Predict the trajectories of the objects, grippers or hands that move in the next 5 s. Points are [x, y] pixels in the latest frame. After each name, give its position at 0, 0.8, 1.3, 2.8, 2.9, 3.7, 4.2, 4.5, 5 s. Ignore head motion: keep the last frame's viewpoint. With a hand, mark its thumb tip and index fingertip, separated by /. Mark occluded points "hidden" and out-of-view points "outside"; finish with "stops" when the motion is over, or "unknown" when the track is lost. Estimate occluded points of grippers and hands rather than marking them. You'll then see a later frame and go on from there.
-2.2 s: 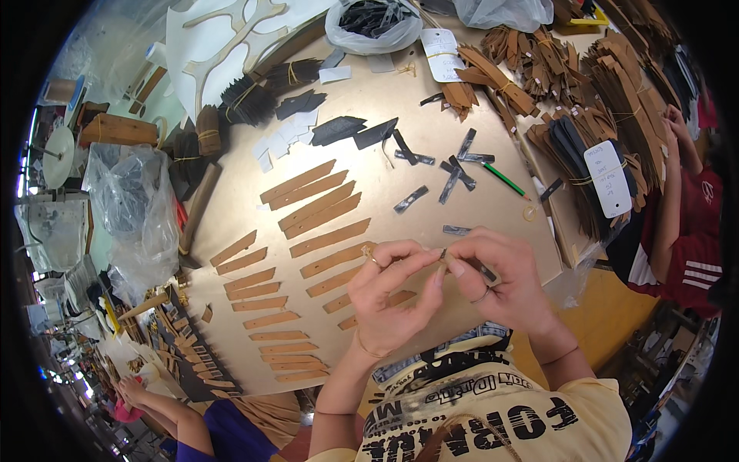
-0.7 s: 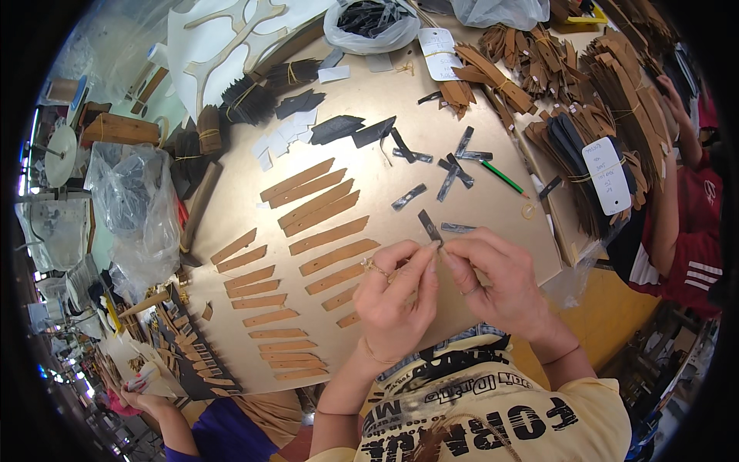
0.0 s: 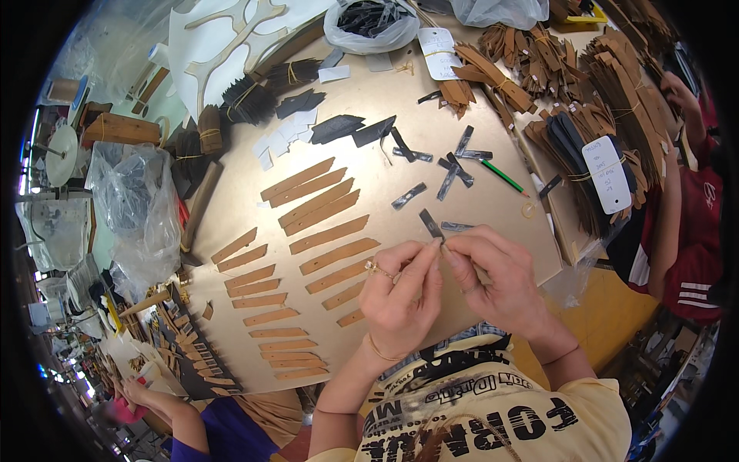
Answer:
small black strip: [431, 225] [438, 228] [490, 202] [481, 197] [481, 197] [481, 197] hidden hidden hidden
small black strip: hidden hidden hidden [444, 238] [444, 238] [447, 234] [479, 198] stops
small black strip: hidden hidden hidden hidden hidden [383, 227] [445, 236] [447, 238] [446, 247]
left hand: [430, 256]/[434, 239] [432, 253]/[431, 239] [387, 190]/[384, 180] [434, 264]/[436, 247] [434, 264]/[435, 247] [357, 246]/[358, 234] [429, 261]/[430, 243] [432, 266]/[433, 249] [433, 265]/[434, 250]
right hand: [449, 256]/[449, 243] [448, 252]/[448, 242] [488, 225]/[497, 213] [453, 265]/[453, 253] [453, 265]/[453, 253] [475, 249]/[480, 244] [449, 267]/[447, 256] stops

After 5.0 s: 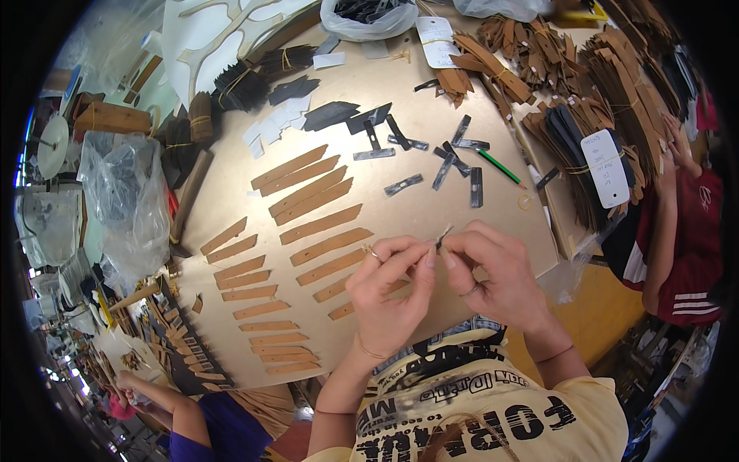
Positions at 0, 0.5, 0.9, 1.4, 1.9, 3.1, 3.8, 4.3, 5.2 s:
small black strip: hidden hidden [437, 227] [437, 226] [438, 229] [491, 216] stops
small black strip: [442, 237] [387, 219] hidden hidden hidden hidden hidden hidden hidden
small black strip: hidden hidden hidden hidden hidden [471, 251] [458, 244] [459, 239] [446, 227]
left hand: [428, 256]/[429, 241] [363, 247]/[363, 233] [428, 254]/[428, 239] [429, 254]/[429, 235] [430, 254]/[429, 235] [437, 250]/[437, 236] [440, 268]/[448, 246] [443, 267]/[449, 242] [427, 258]/[431, 232]
right hand: [446, 255]/[444, 248] [459, 235]/[463, 230] [446, 254]/[444, 241] [447, 254]/[445, 241] [448, 252]/[445, 241] [481, 251]/[488, 238] [457, 270]/[458, 256] [457, 263]/[459, 254] [445, 259]/[443, 247]

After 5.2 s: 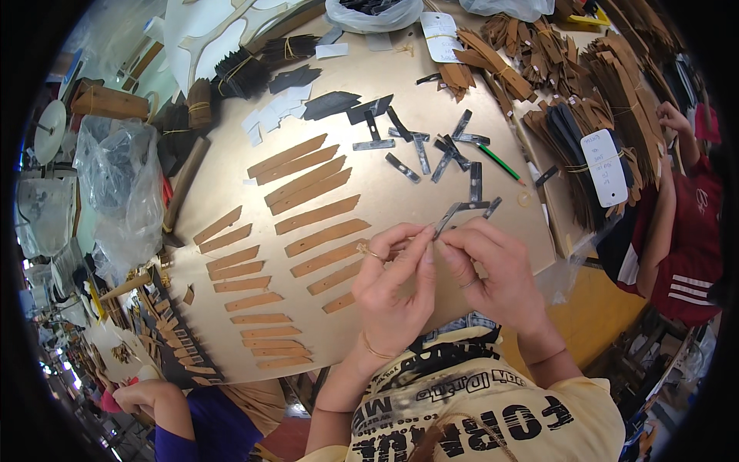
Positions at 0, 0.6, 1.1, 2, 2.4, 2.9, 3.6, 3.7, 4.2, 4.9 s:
small black strip: [446, 219] [454, 228] [342, 208] [419, 196] stops
small black strip: hidden hidden hidden [445, 217] [443, 229] [475, 180] stops
small black strip: hidden hidden hidden hidden [411, 226] [444, 234] [455, 227] [451, 230] [407, 218] [403, 211]
left hand: [425, 251]/[431, 224] [432, 252]/[438, 230] [325, 225]/[321, 209] [434, 252]/[438, 226] [392, 243]/[398, 226] [424, 250]/[428, 224] [438, 254]/[445, 232] [425, 246]/[430, 229] [413, 222]/[400, 197] [433, 248]/[434, 228]
right hand: [444, 252]/[442, 239] [449, 253]/[450, 241] [476, 242]/[475, 235] [452, 254]/[450, 237] [465, 247]/[462, 238] [451, 253]/[451, 238] [454, 255]/[455, 244] [457, 253]/[458, 245] [468, 246]/[475, 230] [461, 245]/[470, 235]

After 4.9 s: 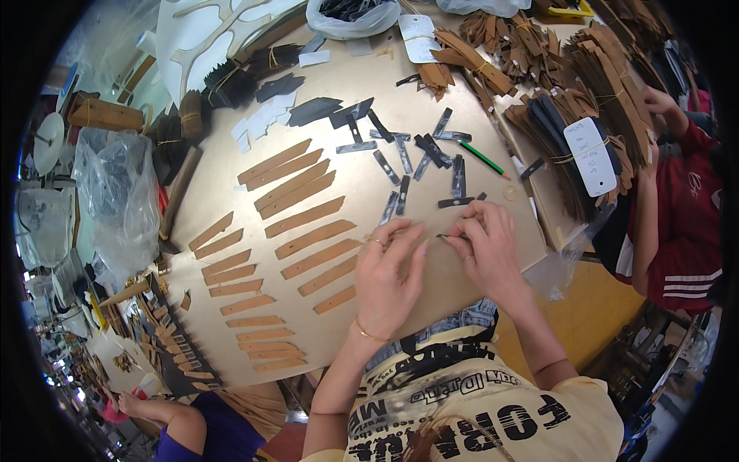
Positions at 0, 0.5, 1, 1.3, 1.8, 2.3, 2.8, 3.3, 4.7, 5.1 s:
small black strip: [451, 237] [436, 254] [401, 298] [389, 307] [383, 328] [368, 318] [392, 318] [405, 326] [403, 280] [402, 276]
left hand: [420, 246]/[419, 226] [426, 264]/[425, 255] [391, 307]/[386, 308] [385, 326]/[378, 328] [377, 341]/[370, 342] [348, 312]/[345, 305] [371, 316]/[371, 313] [386, 316]/[387, 314] [377, 335]/[368, 333] [371, 321]/[365, 316]
right hand: [448, 242]/[457, 232] [440, 259]/[446, 247] [413, 295]/[409, 284] [419, 299]/[407, 283] [386, 332]/[373, 309] [365, 340]/[386, 333] [402, 319]/[401, 301] [405, 323]/[403, 316] [416, 243]/[411, 231] [439, 247]/[417, 224]

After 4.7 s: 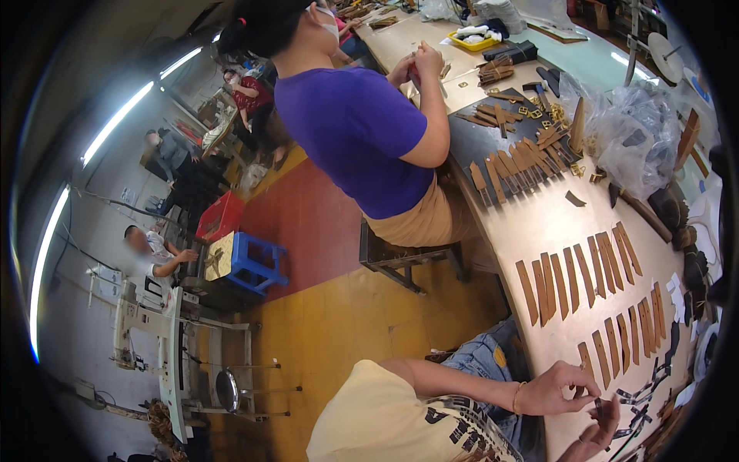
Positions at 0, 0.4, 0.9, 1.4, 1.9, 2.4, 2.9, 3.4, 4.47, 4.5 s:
small black strip: [599, 407] [601, 404] [601, 380] [586, 380] [571, 380] [574, 359] stops
left hand: [586, 400]/[593, 395] [589, 393]/[597, 389] [593, 379]/[597, 369] [589, 382]/[589, 378] [568, 374]/[569, 371] [566, 348]/[563, 346] [565, 350]/[563, 347] [568, 350]/[564, 347] [539, 349]/[567, 347] [539, 348]/[567, 346]
right hand: [603, 408]/[607, 403] [602, 423]/[612, 406] [606, 390]/[607, 389] [596, 396]/[599, 392] [568, 391]/[570, 394] [575, 372]/[577, 373] [573, 372]/[577, 374] [572, 372]/[577, 374] [561, 372]/[578, 364] [563, 375]/[579, 368]

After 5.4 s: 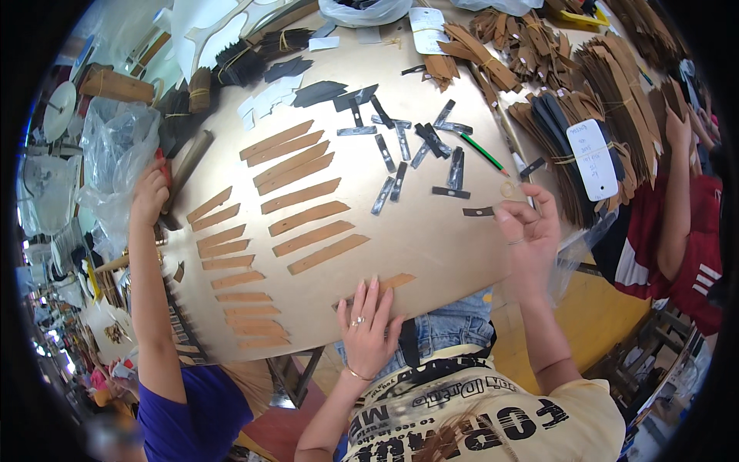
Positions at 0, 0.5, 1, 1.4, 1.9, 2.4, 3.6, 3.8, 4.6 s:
brown leather strap: [381, 288] [367, 293] [350, 299] stops
brown leather strap: [328, 253] [328, 253] [342, 262] [326, 262] [326, 262] [326, 262] [366, 246] [358, 249] [356, 265]
small black strip: [479, 211] [337, 282] [336, 298] [343, 282] [335, 269] [336, 269] hidden hidden [340, 272]
left hand: [398, 314]/[388, 289] [334, 308]/[342, 290] [317, 309]/[317, 300] [334, 292]/[333, 286] [324, 278]/[322, 273] [324, 278]/[322, 275] [368, 260]/[353, 244] [355, 277]/[338, 254] [323, 308]/[324, 280]
right hand: [497, 214]/[515, 187] [351, 323]/[327, 300] [368, 281]/[351, 258] [358, 287]/[347, 261] [349, 271]/[343, 243] [351, 272]/[344, 233] [374, 257]/[363, 228] [378, 260]/[359, 237] [366, 290]/[358, 261]

